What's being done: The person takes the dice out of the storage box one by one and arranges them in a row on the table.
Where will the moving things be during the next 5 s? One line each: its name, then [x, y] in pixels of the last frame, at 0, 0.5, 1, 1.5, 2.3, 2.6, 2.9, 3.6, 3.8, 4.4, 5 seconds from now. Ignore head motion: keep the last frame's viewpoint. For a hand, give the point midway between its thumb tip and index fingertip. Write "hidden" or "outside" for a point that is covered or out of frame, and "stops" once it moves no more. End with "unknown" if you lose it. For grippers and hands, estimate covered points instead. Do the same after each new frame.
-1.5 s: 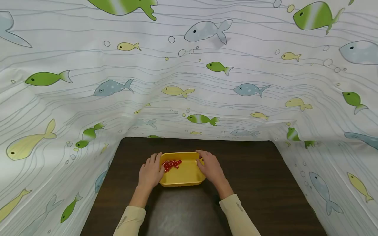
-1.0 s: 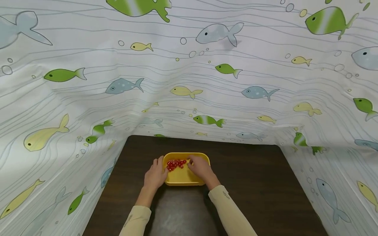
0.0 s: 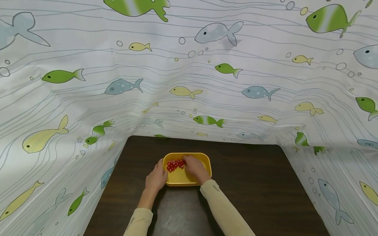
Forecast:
red die with white dots: [184, 162] [187, 162] [190, 162] [197, 159] [214, 160] [215, 165] [215, 166] [214, 167] stops
right hand: [180, 164] [183, 166] [184, 165] [193, 161] [211, 162] [211, 166] [211, 169] [209, 169] [212, 168] [212, 161] [192, 163]

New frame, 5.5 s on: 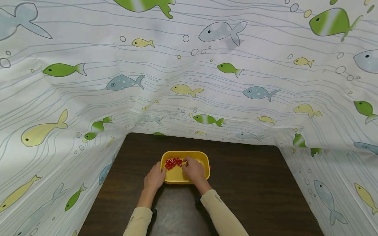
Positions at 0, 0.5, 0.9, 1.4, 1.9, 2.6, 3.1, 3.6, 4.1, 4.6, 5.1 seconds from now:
red die with white dots: [180, 165] [181, 165] [181, 165] [182, 167] [183, 165] [189, 162] [199, 159] [215, 158] [216, 164] [215, 167] [215, 168]
right hand: [180, 166] [178, 168] [178, 169] [178, 171] [178, 169] [182, 165] [192, 161] [209, 159] [212, 165] [212, 168] [211, 169]

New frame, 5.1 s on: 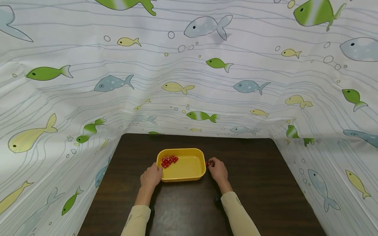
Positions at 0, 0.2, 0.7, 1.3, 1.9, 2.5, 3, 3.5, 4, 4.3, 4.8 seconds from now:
right hand: [206, 165] [208, 165] [207, 160] [188, 157] [176, 162] [171, 164] [171, 165] [171, 169] [169, 170] [170, 169] [172, 164]

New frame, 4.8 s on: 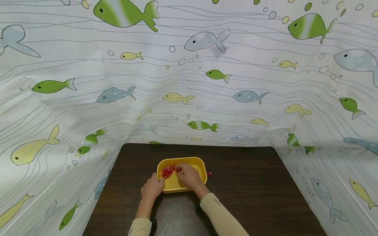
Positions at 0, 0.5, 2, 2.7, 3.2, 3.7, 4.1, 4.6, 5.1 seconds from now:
red die with white dots: [178, 169] [190, 165] [213, 165] [214, 172] stops
right hand: [173, 173] [184, 167] [210, 166] [211, 173] [209, 175] [211, 172] [214, 167] [195, 163] [181, 166]

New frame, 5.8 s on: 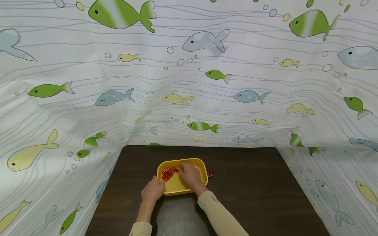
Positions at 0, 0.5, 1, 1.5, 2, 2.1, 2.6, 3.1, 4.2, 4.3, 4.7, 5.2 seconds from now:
red die with white dots: [177, 170] [177, 171] [179, 170] [180, 165] [182, 163] [183, 162] [191, 161] [199, 160] [218, 163] [219, 165] [220, 169] [219, 174]
right hand: [176, 171] [173, 173] [174, 173] [175, 169] [176, 166] [177, 166] [185, 164] [194, 162] [215, 165] [215, 166] [216, 171] [216, 176]

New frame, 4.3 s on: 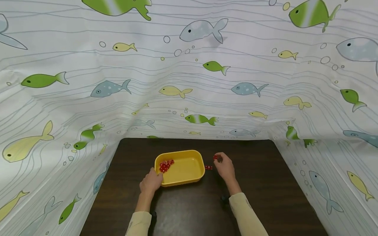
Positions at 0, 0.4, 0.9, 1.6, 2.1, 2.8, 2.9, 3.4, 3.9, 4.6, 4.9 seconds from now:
red die with white dots: [216, 157] [217, 162] [216, 167] stops
right hand: [213, 159] [213, 164] [213, 168] [211, 169] [214, 165] [195, 157] [192, 157] [177, 160] [169, 163] [166, 167] [167, 169]

